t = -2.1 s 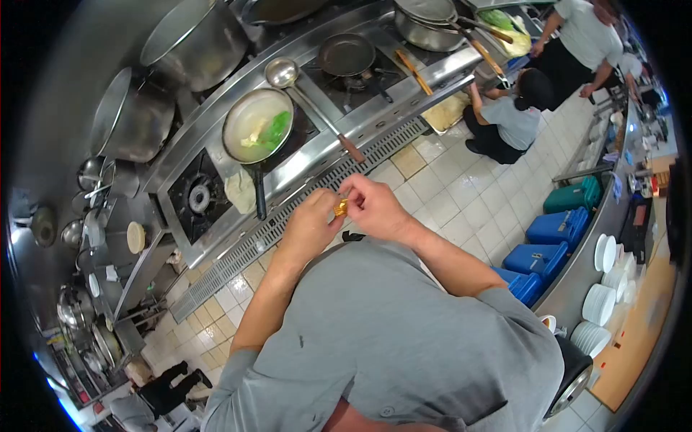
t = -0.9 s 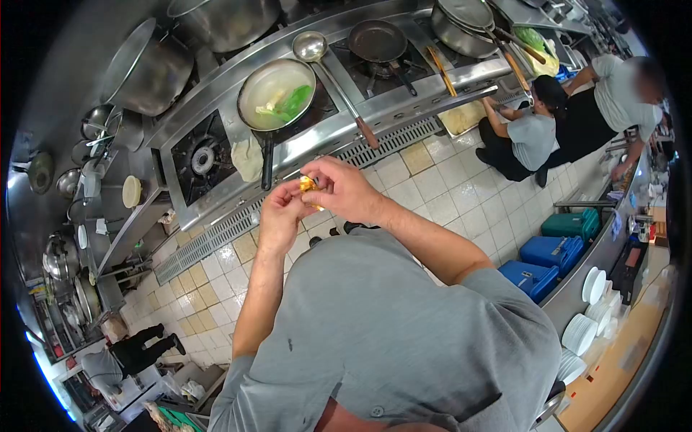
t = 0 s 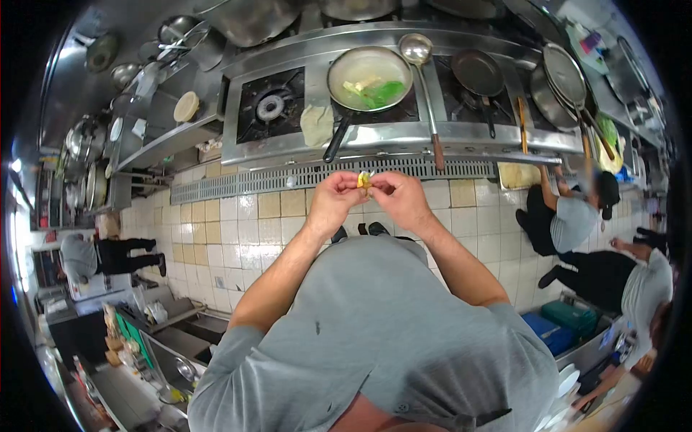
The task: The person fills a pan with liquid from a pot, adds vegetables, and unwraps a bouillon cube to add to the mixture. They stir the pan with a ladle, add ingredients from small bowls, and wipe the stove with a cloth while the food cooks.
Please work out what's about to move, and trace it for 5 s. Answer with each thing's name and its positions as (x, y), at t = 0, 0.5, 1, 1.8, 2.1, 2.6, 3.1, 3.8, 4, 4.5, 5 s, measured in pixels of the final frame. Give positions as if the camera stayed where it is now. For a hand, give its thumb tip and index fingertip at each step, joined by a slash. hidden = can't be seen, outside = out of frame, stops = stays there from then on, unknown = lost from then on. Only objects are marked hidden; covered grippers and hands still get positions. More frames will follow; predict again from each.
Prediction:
yellow foil bouillon cube wrapper: (363, 180) (309, 205) (263, 273) (244, 414) hidden hidden hidden hidden hidden hidden hidden
long steel ladle with wooden handle: (427, 97) (427, 97) (427, 97) (427, 97) (427, 97) (427, 97) (427, 97) (460, 177) (450, 275) (401, 358) (426, 391)
left hand: (363, 186)/(362, 176) (306, 208)/(303, 200) (256, 281)/(257, 269) (242, 414)/(240, 409) outside unknown
right hand: (372, 187)/(370, 181) (317, 201)/(313, 200) (379, 90)/(381, 85) (244, 415)/(241, 417) (240, 419)/(227, 414) (364, 252)/(372, 248) (446, 168)/(455, 172) (424, 249)/(428, 255) (402, 310)/(399, 317) (336, 427)/outside outside

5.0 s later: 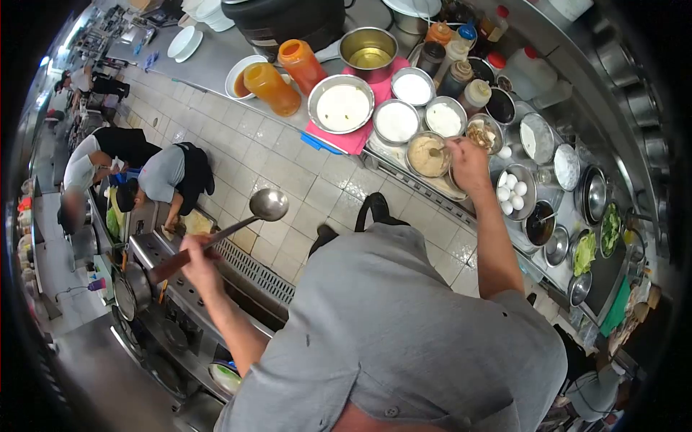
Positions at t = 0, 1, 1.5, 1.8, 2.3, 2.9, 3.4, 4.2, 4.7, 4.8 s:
long steel ladle with wooden handle: (225, 232) (297, 137) (274, 135) (285, 129) (268, 141) (257, 142) (265, 137) (235, 129) (263, 122) (271, 125)
small metal seasoning spoon: (442, 150) (435, 118) (423, 115) (437, 92) (428, 96) (429, 94) (435, 97) (381, 85) (391, 80) (396, 79)
left hand: (186, 235)/(203, 238) (191, 153)/(236, 147) (170, 163)/(212, 153) (184, 149)/(226, 144) (154, 178)/(195, 164) (143, 181)/(180, 166) (148, 174)/(187, 161) (151, 163)/(190, 152) (162, 165)/(203, 149) (165, 170)/(208, 153)
right hand: (448, 140)/(445, 141) (451, 119)/(449, 117) (450, 109)/(442, 110) (449, 91)/(445, 92) (440, 89)/(438, 91) (454, 96)/(452, 96) (465, 103)/(462, 102) (412, 76)/(409, 77) (416, 71)/(413, 72) (422, 69)/(418, 71)

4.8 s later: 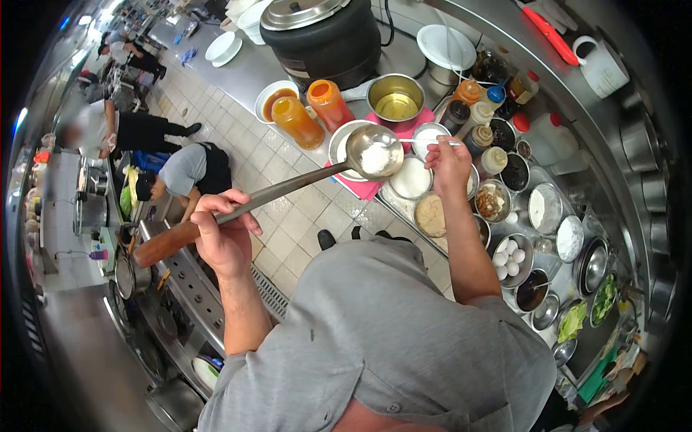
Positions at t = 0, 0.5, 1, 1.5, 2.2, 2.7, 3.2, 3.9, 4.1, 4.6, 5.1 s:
long steel ladle with wooden handle: (285, 187) (266, 218) (188, 374) (207, 387) (204, 385) (212, 393) (217, 396) (216, 390) (215, 394) (215, 391) (218, 402)
small metal seasoning spoon: (415, 140) (453, 144) hidden hidden hidden hidden hidden hidden hidden hidden hidden
left hand: (188, 216)/(227, 206) (181, 257)/(212, 246) (202, 381)/(198, 375) (244, 422)/(232, 426) outside outside stops
right hand: (441, 135)/(438, 135) (477, 146)/(477, 142) (216, 332)/(224, 334) (214, 386)/(215, 384) (203, 380)/(205, 378) (214, 390)/(217, 390) (223, 397)/(226, 395) (224, 391)/(221, 385) (222, 395)/(221, 389) (220, 391)/(221, 386) (222, 401)/(224, 401)

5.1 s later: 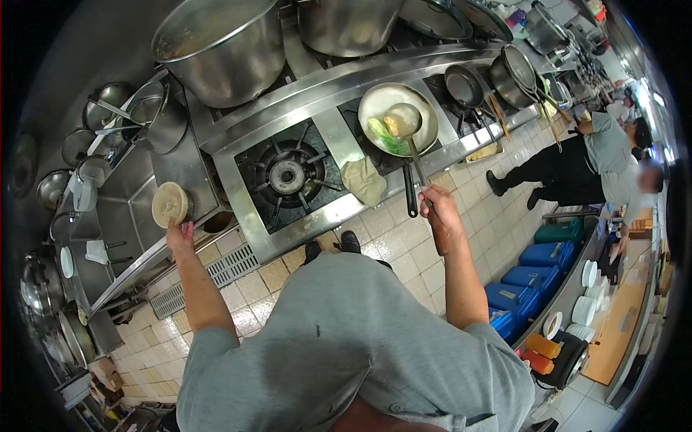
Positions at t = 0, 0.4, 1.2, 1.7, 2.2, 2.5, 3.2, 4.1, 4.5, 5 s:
long steel ladle with wooden handle: (418, 167) (427, 170) (427, 158) (425, 166) (429, 167) (433, 162) (420, 165) (432, 170) (424, 188) (413, 175)
left hand: (171, 213)/(174, 217) (169, 215)/(172, 218) (171, 213)/(175, 214) (168, 216)/(170, 213) (172, 213)/(175, 214) (169, 215)/(171, 214) (185, 206)/(180, 198) (183, 207)/(176, 201) (184, 215)/(176, 205) (180, 214)/(175, 211)
right hand: (425, 185)/(424, 191) (427, 194)/(426, 197) (431, 180)/(434, 170) (437, 182)/(431, 182) (432, 189)/(430, 191) (431, 190)/(432, 180) (433, 179)/(427, 180) (436, 205)/(436, 193) (425, 213)/(430, 202) (421, 187)/(418, 194)

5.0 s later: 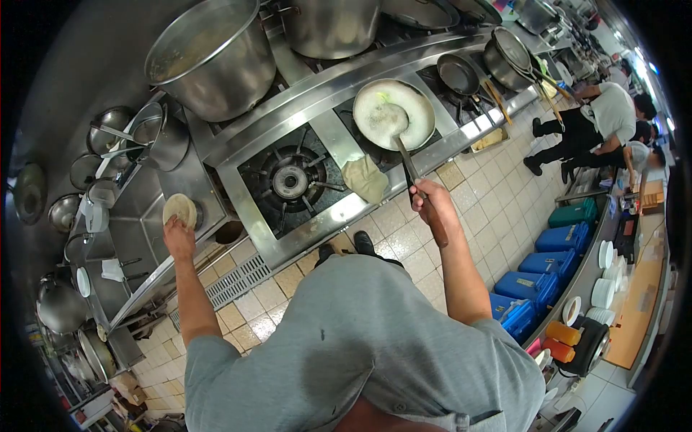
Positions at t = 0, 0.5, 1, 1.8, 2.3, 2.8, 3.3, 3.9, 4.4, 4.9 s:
long steel ladle with wooden handle: (409, 167) (428, 159) (427, 150) (449, 147) (402, 185) (186, 262) (171, 261) (174, 258) stops
round translucent plastic lid: (178, 213) (176, 208) (154, 212) (168, 286) (180, 323) (190, 349) (204, 360) (196, 353) (191, 352) (148, 317)
left hand: (189, 227)/(183, 223) (184, 215)/(178, 215) (159, 220)/(157, 222) (160, 302)/(161, 293) (172, 332)/(172, 325) (183, 354)/(185, 349) (197, 364)/(200, 360) (190, 358)/(192, 354) (186, 357)/(188, 352) (151, 323)/(151, 318)
right hand: (418, 178)/(416, 186) (430, 183)/(425, 179) (430, 176)/(435, 160) (454, 177)/(452, 165) (390, 209)/(396, 199) (202, 281)/(202, 268) (181, 271)/(187, 272) (183, 266)/(190, 269) (180, 263)/(186, 267) (186, 260)/(189, 266)

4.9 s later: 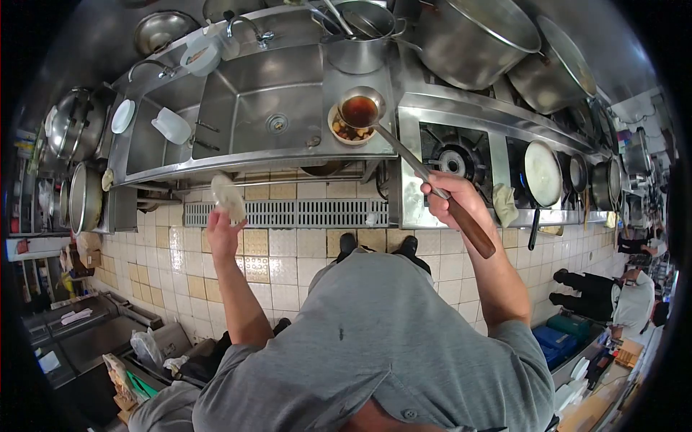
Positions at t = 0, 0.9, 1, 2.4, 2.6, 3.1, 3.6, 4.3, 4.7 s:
long steel ladle with wooden handle: (412, 161) (563, 219) (565, 221) (573, 218) (552, 223) (525, 186) (412, 154) (414, 157) (425, 148)
round translucent plastic lid: (227, 198) (368, 117) (372, 118) (333, 105) (320, 108) (299, 114) (305, 111) (303, 106) (312, 103)
left hand: (224, 207)/(227, 201) (373, 142)/(370, 135) (379, 139)/(372, 133) (334, 96)/(330, 91) (309, 103)/(312, 99) (283, 119)/(290, 110) (289, 115)/(292, 110) (287, 115)/(287, 110) (314, 114)/(312, 106)
right hand: (433, 177)/(431, 185) (560, 229)/(556, 230) (560, 231)/(557, 229) (565, 237)/(567, 227) (545, 239)/(549, 231) (525, 219)/(522, 207) (432, 181)/(428, 163) (432, 174)/(429, 178) (454, 174)/(438, 168)

